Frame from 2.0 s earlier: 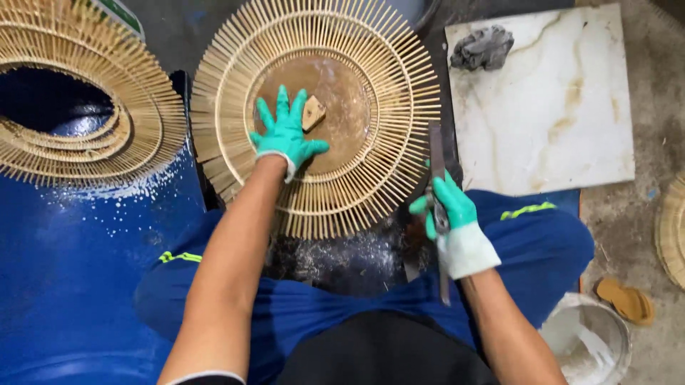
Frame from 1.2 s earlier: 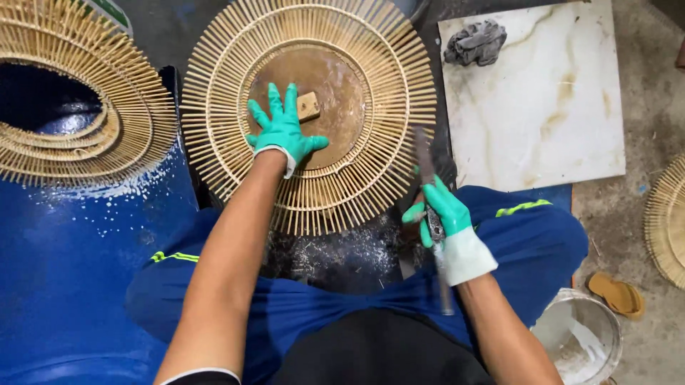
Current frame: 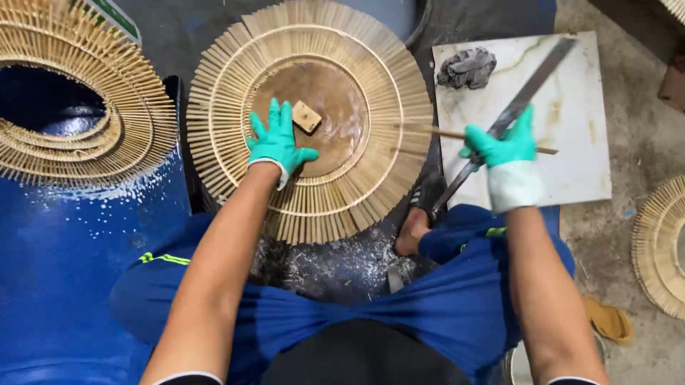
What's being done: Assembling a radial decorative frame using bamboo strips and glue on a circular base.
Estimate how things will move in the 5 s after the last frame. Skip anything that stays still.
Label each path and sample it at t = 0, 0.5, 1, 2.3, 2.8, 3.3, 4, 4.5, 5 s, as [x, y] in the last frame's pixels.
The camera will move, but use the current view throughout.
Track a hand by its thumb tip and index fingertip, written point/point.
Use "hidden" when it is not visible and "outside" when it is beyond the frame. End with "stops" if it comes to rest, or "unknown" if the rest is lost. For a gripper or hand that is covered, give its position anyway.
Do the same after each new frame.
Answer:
round radial bamboo frame: [309, 118] [308, 117] [325, 121] [310, 146] [309, 128] [309, 126] [303, 126] [306, 127] [310, 125]
round wooden turntable with center block: [307, 118] [306, 118] [322, 120] [309, 144] [308, 129] stops
long dark metal blade: [503, 124] [467, 118] [471, 125] [467, 143] [475, 121] [454, 132] [498, 139] [471, 178] [487, 179]
thin bamboo stick: [476, 137] [458, 142] [471, 143] [460, 169] [461, 143] [444, 151] [429, 150] [396, 177] [406, 174]
left hand: [316, 155]/[281, 103] [322, 157]/[284, 101] [387, 173]/[377, 129] [328, 189]/[294, 149] [312, 182]/[283, 127] [323, 173]/[282, 120] [318, 169]/[278, 123] [326, 168]/[280, 121] [319, 175]/[284, 121]
right hand: [471, 132]/[526, 100] [436, 130]/[486, 100] [447, 134]/[492, 94] [450, 164]/[458, 165] [458, 137]/[469, 144] [440, 145]/[446, 154] [457, 129]/[454, 121] [415, 164]/[402, 162] [417, 165]/[406, 163]

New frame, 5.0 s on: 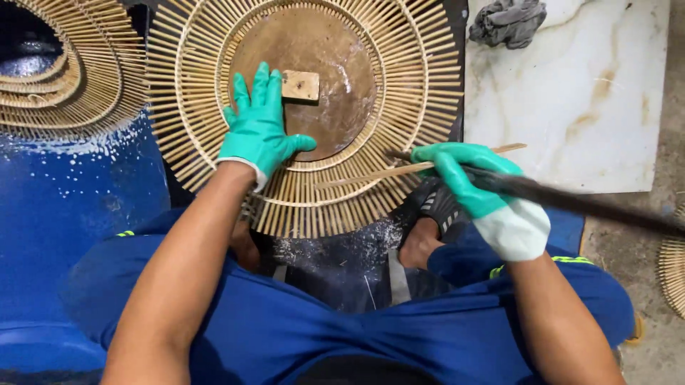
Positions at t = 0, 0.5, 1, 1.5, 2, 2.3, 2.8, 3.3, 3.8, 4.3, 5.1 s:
round radial bamboo frame: [305, 82] [299, 88] [304, 85] [301, 89] [300, 90] [296, 95] [296, 96] [291, 91] [295, 93] [294, 97] [297, 90]
round wooden turntable with center block: [302, 86] [298, 89] [304, 88] [299, 91] [299, 92] [298, 95] [299, 97] [294, 93] [300, 93] [294, 97] [296, 90]
long dark metal blade: [530, 190] [569, 103] [514, 107] [539, 98] [509, 117] [473, 218] [460, 210] [431, 269] [447, 278] [451, 256] [534, 100]
thin bamboo stick: [422, 167] [506, 125] [470, 133] [484, 127] [462, 117] [453, 164] [462, 170] [437, 210] [435, 236] [447, 224] [496, 120]
left hand: [312, 149]/[272, 73] [316, 142]/[269, 73] [313, 144]/[275, 63] [314, 140]/[269, 67] [315, 143]/[270, 69] [315, 142]/[270, 70] [315, 141]/[272, 68] [320, 135]/[265, 70] [315, 138]/[267, 71] [316, 138]/[272, 69] [310, 133]/[274, 68]
right hand: [438, 157]/[424, 153] [502, 117]/[506, 121] [466, 127]/[476, 134] [480, 119]/[485, 126] [489, 119]/[500, 104] [469, 173]/[449, 159] [460, 181]/[440, 162] [438, 232]/[424, 213] [446, 240]/[430, 218] [442, 218]/[418, 203] [490, 107]/[506, 110]

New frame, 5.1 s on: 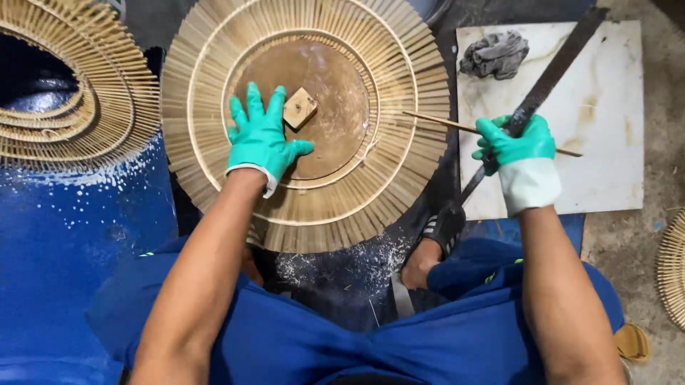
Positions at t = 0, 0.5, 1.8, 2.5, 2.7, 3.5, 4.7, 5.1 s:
long dark metal blade: [524, 113] [488, 114] [546, 119] [487, 117] [502, 114] [482, 121] [476, 126] [548, 186]
thin bamboo stick: [490, 133] [465, 137] [512, 139] [475, 137] [487, 131] [473, 139] [465, 143] [470, 182]
left hand: [315, 149]/[281, 90] [318, 152]/[281, 86] [317, 150]/[272, 90] [308, 158]/[278, 87] [300, 158]/[280, 89] [304, 172]/[279, 100] [314, 167]/[282, 97] [315, 164]/[277, 95]
right hand: [483, 121]/[499, 124] [453, 124]/[472, 127] [502, 130]/[541, 100] [463, 129]/[479, 123] [474, 123]/[489, 120] [459, 133]/[474, 128] [457, 132]/[465, 134] [514, 161]/[521, 148]

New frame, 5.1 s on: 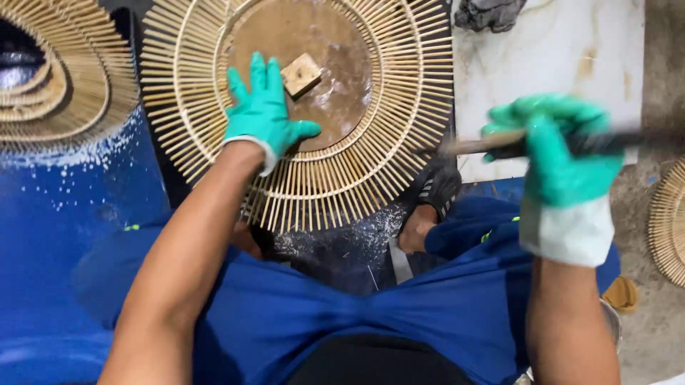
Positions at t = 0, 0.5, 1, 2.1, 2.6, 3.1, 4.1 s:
long dark metal blade: [573, 143] [515, 216] [567, 148] [500, 184] [465, 225] [510, 172] [534, 80]
thin bamboo stick: [487, 143] [416, 174] [462, 160] [481, 131] [442, 179] [473, 162] [518, 93]
left hand: [315, 134]/[271, 59] [315, 130]/[272, 58] [307, 134]/[280, 57] [313, 131]/[281, 54] [310, 129]/[284, 51] stops
right hand: [536, 117]/[543, 104] [438, 172]/[436, 164] [469, 139]/[461, 141] [494, 143]/[490, 132] [453, 189]/[430, 174] [493, 151]/[504, 140] [507, 83]/[553, 52]

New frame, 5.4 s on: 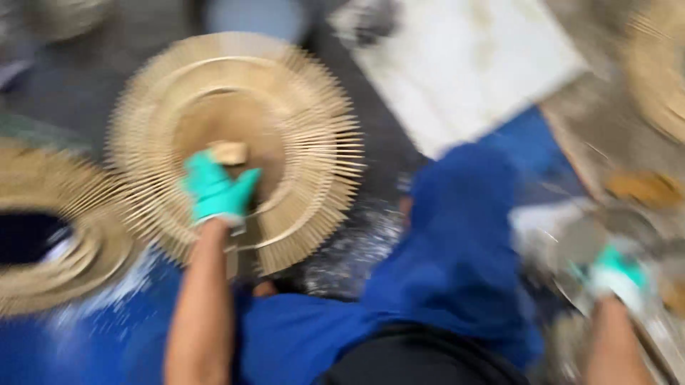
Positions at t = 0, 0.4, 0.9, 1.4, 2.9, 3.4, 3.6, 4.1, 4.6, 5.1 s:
round radial bamboo frame: [233, 152] [241, 166] [232, 166] [217, 197] [210, 192] [235, 166] [220, 166] [176, 178] [65, 187] outside
round wooden turntable with center block: [228, 153] [216, 169] stops
left hand: [257, 175]/[218, 158] [208, 184]/[193, 182] [125, 201]/[122, 206] [170, 313]/[170, 326] [172, 137]/[170, 144] [131, 199]/[105, 189] [110, 225]/[120, 222] [74, 250]/[91, 240] [26, 284]/[47, 267] outside
right hand: [516, 182]/[518, 182] [428, 133]/[428, 123] [351, 113]/[360, 125] [273, 81]/[286, 89] [201, 78]/[204, 66] [355, 113]/[359, 120] [338, 97]/[342, 99] [304, 87]/[314, 63] [259, 301]/[205, 260] [105, 274]/[16, 296]

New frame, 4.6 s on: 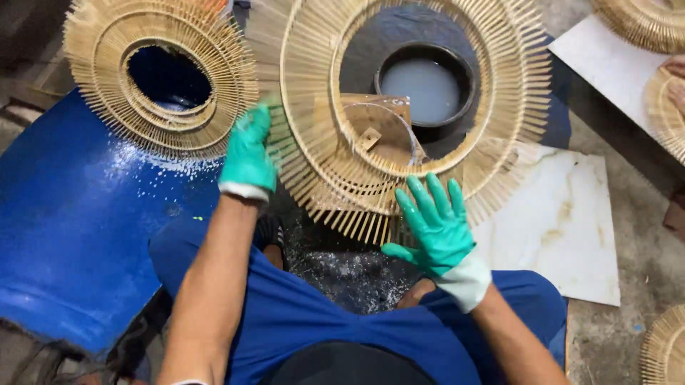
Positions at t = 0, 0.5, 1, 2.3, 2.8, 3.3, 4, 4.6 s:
round radial bamboo frame: [405, 83] [485, 72] [416, 72] [376, 138] stops
round wooden turntable with center block: [371, 144] [371, 144] [371, 144] [371, 144] [378, 128] [378, 132] stops
left hand: [260, 110]/[268, 112] [227, 62]/[221, 42] [259, 120]/[250, 93] [289, 140]/[267, 136] [361, 173]/[339, 129] [367, 177]/[347, 136] [401, 175]/[371, 137] [401, 182]/[384, 128]
right hand: [388, 250]/[400, 191] [535, 144]/[544, 118] [545, 151]/[544, 138] [463, 181]/[455, 178] [457, 182]/[448, 178] [456, 185]/[446, 181] [442, 193]/[431, 188] [444, 196]/[433, 191]

